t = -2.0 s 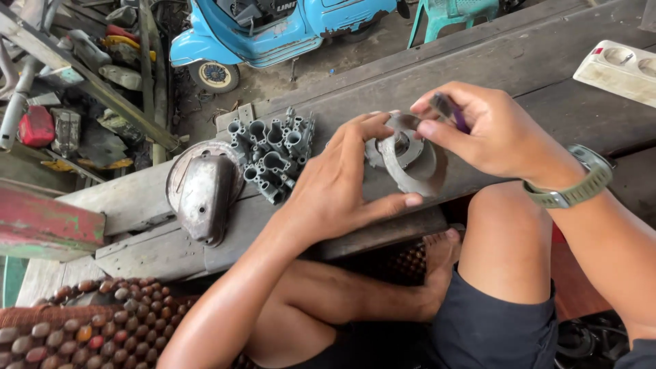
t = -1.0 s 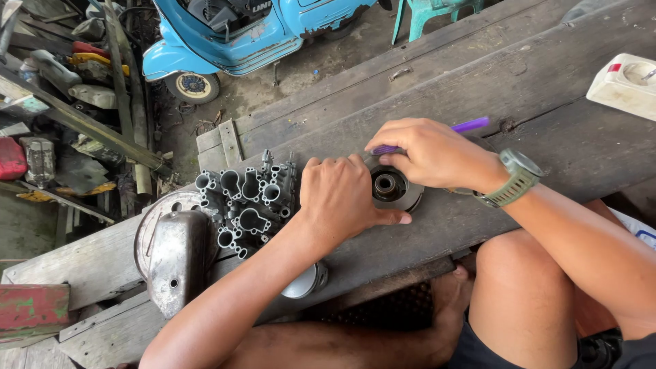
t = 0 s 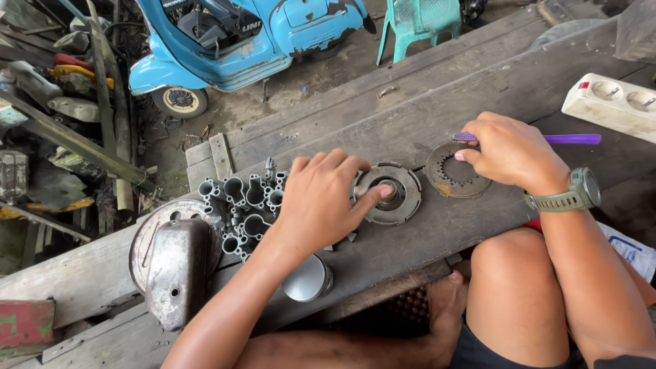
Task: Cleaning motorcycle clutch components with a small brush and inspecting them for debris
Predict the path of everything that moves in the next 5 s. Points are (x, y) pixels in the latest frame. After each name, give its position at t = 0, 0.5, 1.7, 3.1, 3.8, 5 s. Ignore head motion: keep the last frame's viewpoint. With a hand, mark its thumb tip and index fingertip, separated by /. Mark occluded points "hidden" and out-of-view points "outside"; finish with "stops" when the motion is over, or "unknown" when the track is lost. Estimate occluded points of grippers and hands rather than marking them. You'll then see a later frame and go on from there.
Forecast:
purple toothbrush: (527, 138) (496, 124) (477, 92) (510, 110) (402, 105) (384, 158)
toothed steel clutch plate: (457, 169) (456, 154) (442, 124) (421, 139) stops
brown clutch friction ring: hidden (459, 179) (459, 179) (450, 157) (335, 168) (335, 186)
left hand: (386, 189)/(363, 168) (377, 187)/(369, 164) (344, 172)/(346, 155) (357, 189)/(362, 164) (270, 147)/(335, 114) (284, 152)/(358, 138)
right hand: (466, 154)/(470, 141) (470, 143)/(470, 132) (454, 104)/(460, 101) (473, 138)/(468, 126) (404, 120)/(374, 67) (354, 177)/(358, 174)

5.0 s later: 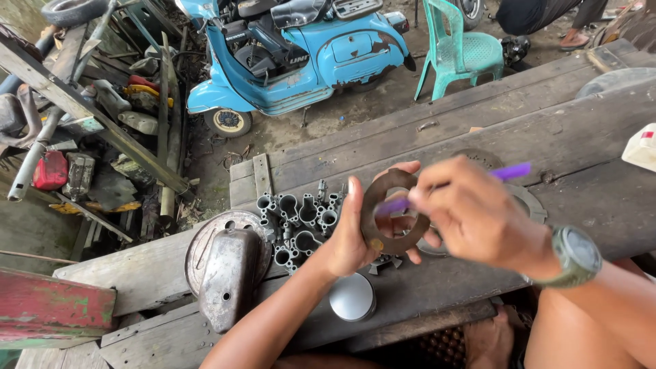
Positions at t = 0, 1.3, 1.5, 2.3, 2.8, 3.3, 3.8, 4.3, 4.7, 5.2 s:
purple toothbrush: (451, 189) (424, 203) (417, 215) (419, 216) (417, 230) (460, 240) (630, 319) (654, 280) (585, 252) (534, 228)
brown clutch friction ring: (396, 211) (342, 207) (342, 207) (340, 211) (348, 211) (352, 237) (516, 289) (565, 250) (497, 220) (451, 233)
left hand: (352, 174)/(419, 166) (318, 228)/(314, 170) (317, 231)/(315, 172) (315, 238)/(309, 176) (318, 238)/(322, 174) (334, 254)/(338, 198) (544, 335)/(539, 248) (562, 283)/(559, 192) (454, 239)/(471, 176) (417, 244)/(421, 201)
right hand: (417, 204)/(423, 202) (406, 218)/(417, 216) (396, 233)/(414, 235) (398, 233)/(415, 238) (399, 248)/(412, 252) (431, 258)/(442, 262) (586, 325)/(622, 349) (615, 290)/(634, 291) (550, 266)/(567, 267) (500, 250)/(508, 254)

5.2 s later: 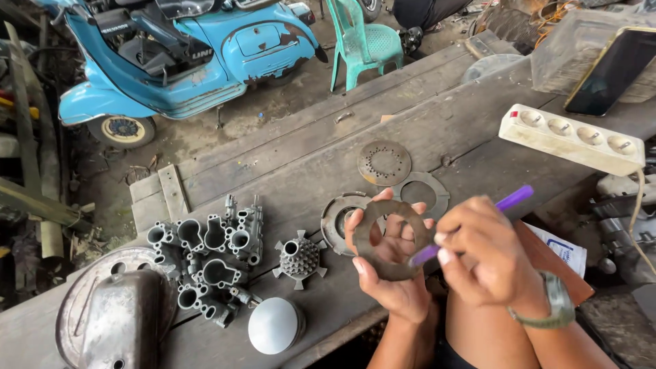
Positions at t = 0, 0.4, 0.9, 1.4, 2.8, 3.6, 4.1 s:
purple toothbrush: (472, 225) (465, 227) (467, 245) (452, 217) (438, 229) (441, 213) (438, 214)
brown clutch friction ring: (393, 239) (386, 246) (377, 254) (361, 256) stops
left hand: (359, 260)/(358, 209) (350, 262)/(355, 211) (341, 272)/(347, 217) (329, 281)/(327, 227) (326, 275)/(326, 223) stops
right hand: (442, 252)/(451, 256) (439, 248)/(443, 250) (440, 268)/(443, 268) (434, 252)/(434, 251) (437, 250)/(416, 242) (423, 243)/(426, 243) (426, 244)/(423, 241)

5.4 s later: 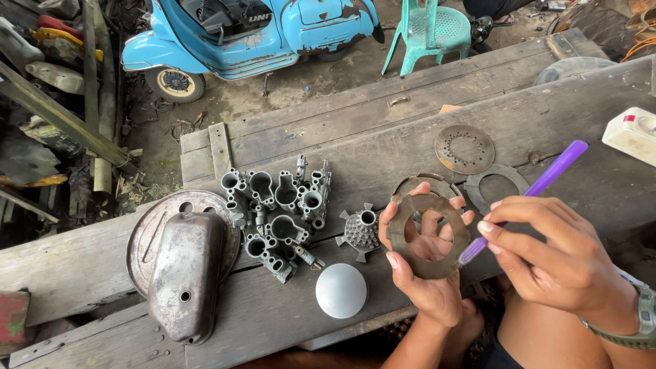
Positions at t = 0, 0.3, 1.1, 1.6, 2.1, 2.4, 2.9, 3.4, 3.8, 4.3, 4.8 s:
purple toothbrush: (523, 203) (515, 205) (505, 215) (510, 213) (516, 207) (506, 215) (508, 210) (509, 212) (488, 227) (489, 224) (502, 217)
brown clutch friction ring: (428, 236) (430, 236) (422, 237) stops
left hand: (393, 252)/(395, 203) (392, 253)/(395, 202) (382, 256)/(386, 202) (379, 255)/(383, 202) stops
right hand: (496, 243)/(490, 236) (487, 237)/(494, 237) (485, 247)/(486, 244) (487, 242)/(488, 238) (488, 236)/(493, 232) (481, 248)/(484, 240) (483, 244)/(486, 232) (488, 246)/(487, 235) (473, 261)/(469, 251) (474, 260)/(469, 250) (485, 252)/(483, 240)

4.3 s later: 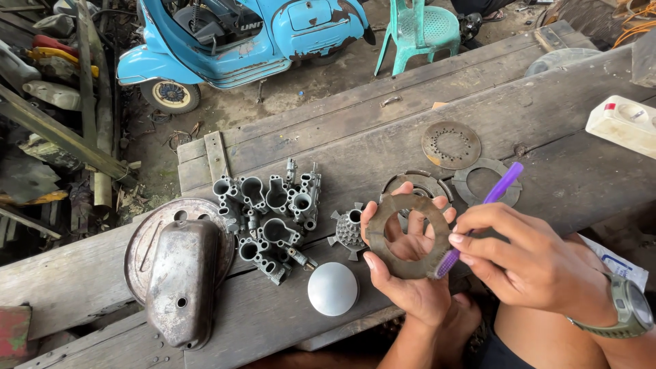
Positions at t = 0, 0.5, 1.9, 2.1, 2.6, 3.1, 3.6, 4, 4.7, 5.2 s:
purple toothbrush: (480, 219) (492, 213) (493, 213) (506, 196) (505, 194) (489, 211) (483, 214) (504, 197) (506, 196) (500, 205)
brown clutch friction ring: (409, 236) (411, 238) (418, 241) (417, 240) (417, 238) (417, 238) (416, 240) (414, 240) (417, 243) (420, 245)
left hand: (370, 254)/(373, 201) (370, 258)/(373, 203) (383, 265)/(382, 207) (382, 264)/(381, 205) (381, 260)/(384, 204) (381, 257)/(385, 203) (376, 262)/(381, 206) (374, 262)/(381, 206) (374, 266)/(379, 210) (377, 266)/(383, 212)
right hand: (466, 256)/(461, 246) (477, 248)/(474, 236) (472, 269)/(464, 247) (483, 246)/(475, 224) (477, 246)/(469, 226) (466, 261)/(457, 241) (461, 269)/(454, 250) (471, 244)/(467, 224) (471, 247)/(468, 228) (466, 256)/(463, 237)

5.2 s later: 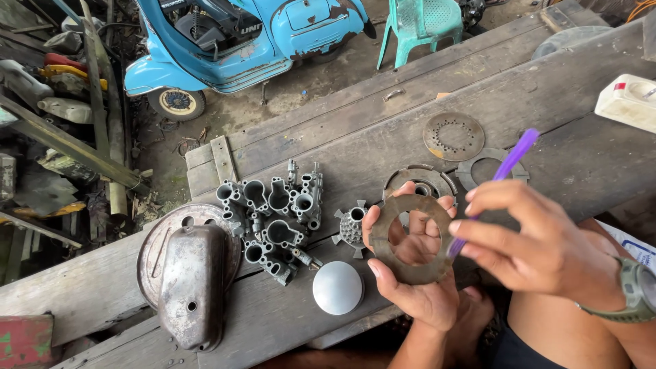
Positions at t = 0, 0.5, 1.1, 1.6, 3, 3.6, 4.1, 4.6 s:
purple toothbrush: (493, 192) (491, 195) (497, 194) (497, 192) (482, 210) (493, 196) (490, 196) (487, 205)
right hand: (463, 246)/(458, 226) (465, 252)/(458, 235) (472, 248)/(465, 228) (469, 247)/(464, 225) (467, 269)/(457, 249) (467, 252)/(460, 231) (462, 252)/(456, 231) (465, 265)/(457, 244)

